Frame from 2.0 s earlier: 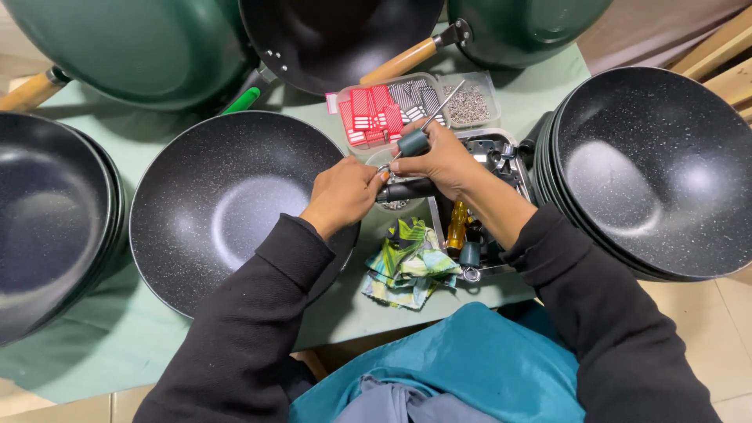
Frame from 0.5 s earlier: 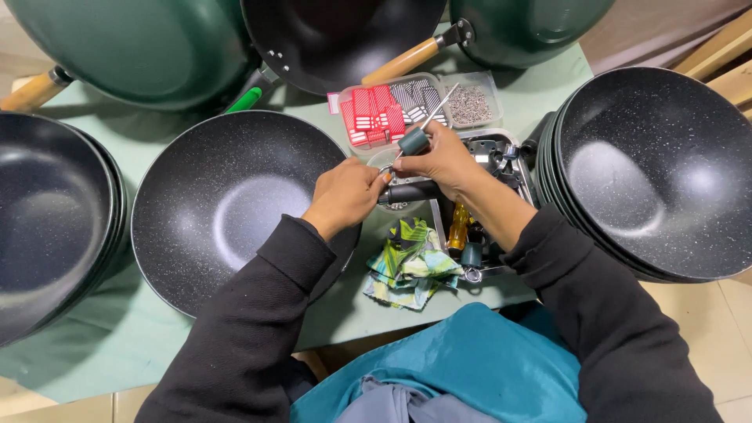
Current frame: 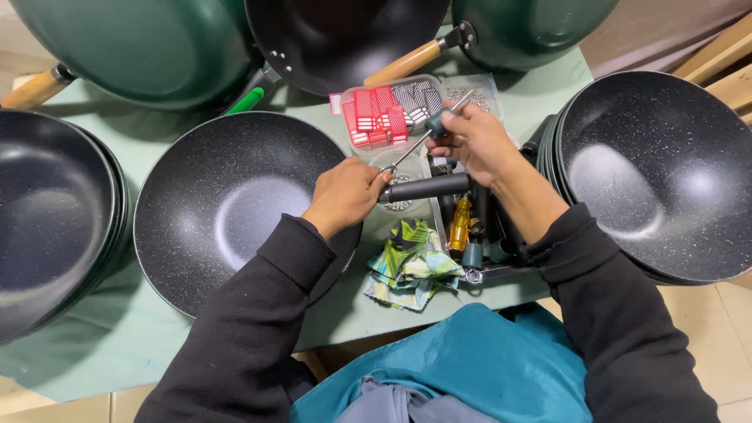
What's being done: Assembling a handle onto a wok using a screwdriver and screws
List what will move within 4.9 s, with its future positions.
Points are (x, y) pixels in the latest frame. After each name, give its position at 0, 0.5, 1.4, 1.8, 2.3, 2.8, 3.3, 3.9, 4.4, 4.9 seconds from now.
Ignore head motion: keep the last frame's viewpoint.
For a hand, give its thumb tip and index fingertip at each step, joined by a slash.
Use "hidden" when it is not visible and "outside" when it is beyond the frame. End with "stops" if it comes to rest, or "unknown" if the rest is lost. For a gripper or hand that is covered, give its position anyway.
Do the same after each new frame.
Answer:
black cylindrical handle grip: (428, 187) (425, 189) (410, 190) (428, 187) (428, 184) (421, 176) stops
long eye bolt with green end cap: (432, 128) (416, 143) (397, 137) (442, 105) (540, 127) (531, 158) (476, 162) stops
left hand: (386, 175)/(377, 191) (387, 174)/(378, 191) (385, 171)/(372, 188) (403, 206)/(384, 185) (390, 207)/(390, 185) (386, 199)/(384, 176) stops
right hand: (442, 115)/(440, 107) (414, 144)/(417, 127) (385, 153)/(389, 122) (427, 133)/(428, 96) (598, 145)/(548, 123) (572, 157)/(548, 150) (503, 164)/(482, 156) (482, 173)/(469, 151) (466, 176)/(462, 144) (487, 168)/(494, 130)

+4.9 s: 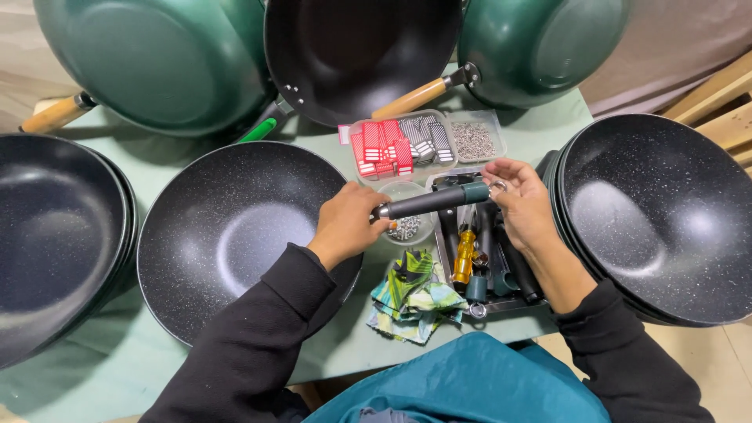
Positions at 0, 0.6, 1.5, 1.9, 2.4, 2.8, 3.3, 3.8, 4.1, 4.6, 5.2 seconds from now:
right hand: (491, 198)/(498, 162) (496, 179)/(494, 172) (476, 188)/(472, 171) (480, 187)/(476, 188) (477, 189)/(472, 176) (478, 189)/(474, 176) (479, 188)/(477, 182) (478, 188)/(475, 182) (476, 193)/(472, 180) (477, 190)/(474, 182) (475, 188)/(471, 176)

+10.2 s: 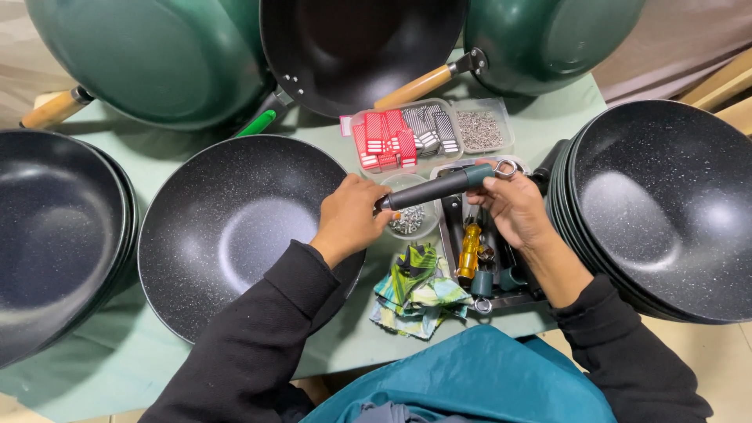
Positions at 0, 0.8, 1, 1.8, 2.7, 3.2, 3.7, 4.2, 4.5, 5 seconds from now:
left hand: (393, 215)/(387, 192) (392, 215)/(386, 192) (392, 214)/(387, 192) (393, 215)/(387, 192) (392, 215)/(387, 193) (393, 216)/(386, 192) (392, 214)/(386, 192) (390, 227)/(385, 186) (417, 217)/(408, 171) (471, 201)/(476, 165)
right hand: (485, 179)/(481, 164) (490, 176)/(488, 161) (488, 176)/(489, 174) (490, 173)/(485, 173) (487, 173)/(483, 162) (484, 176)/(478, 163) (482, 180)/(480, 169) (475, 177)/(476, 178) stops

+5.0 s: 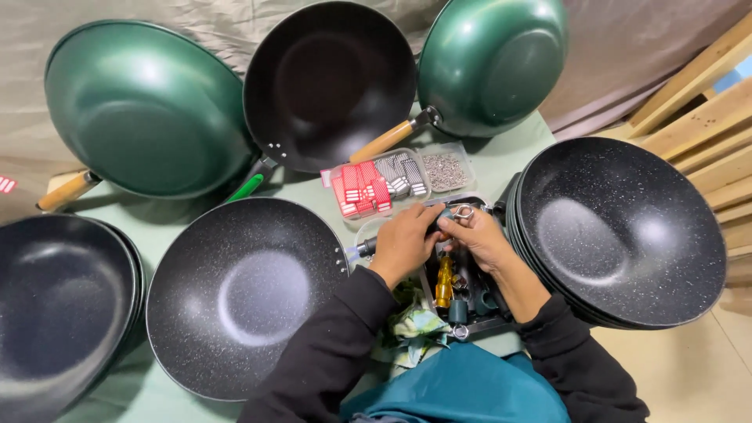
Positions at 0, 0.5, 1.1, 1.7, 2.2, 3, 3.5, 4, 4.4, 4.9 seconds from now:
left hand: (440, 239)/(441, 207) (443, 235)/(441, 209) (442, 233)/(438, 206) (441, 232)/(438, 205) (439, 231)/(436, 205) (439, 231)/(436, 205) (438, 233)/(434, 205) (372, 263)/(364, 220) (366, 263)/(362, 233) (368, 259)/(363, 239)
right hand: (439, 219)/(442, 217) (464, 210)/(457, 204) (462, 214)/(460, 198) (460, 216)/(458, 199) (459, 219)/(456, 198) (456, 214)/(453, 203) (458, 206)/(452, 201) (453, 208)/(452, 203) (451, 207)/(453, 200) (454, 209)/(448, 210)

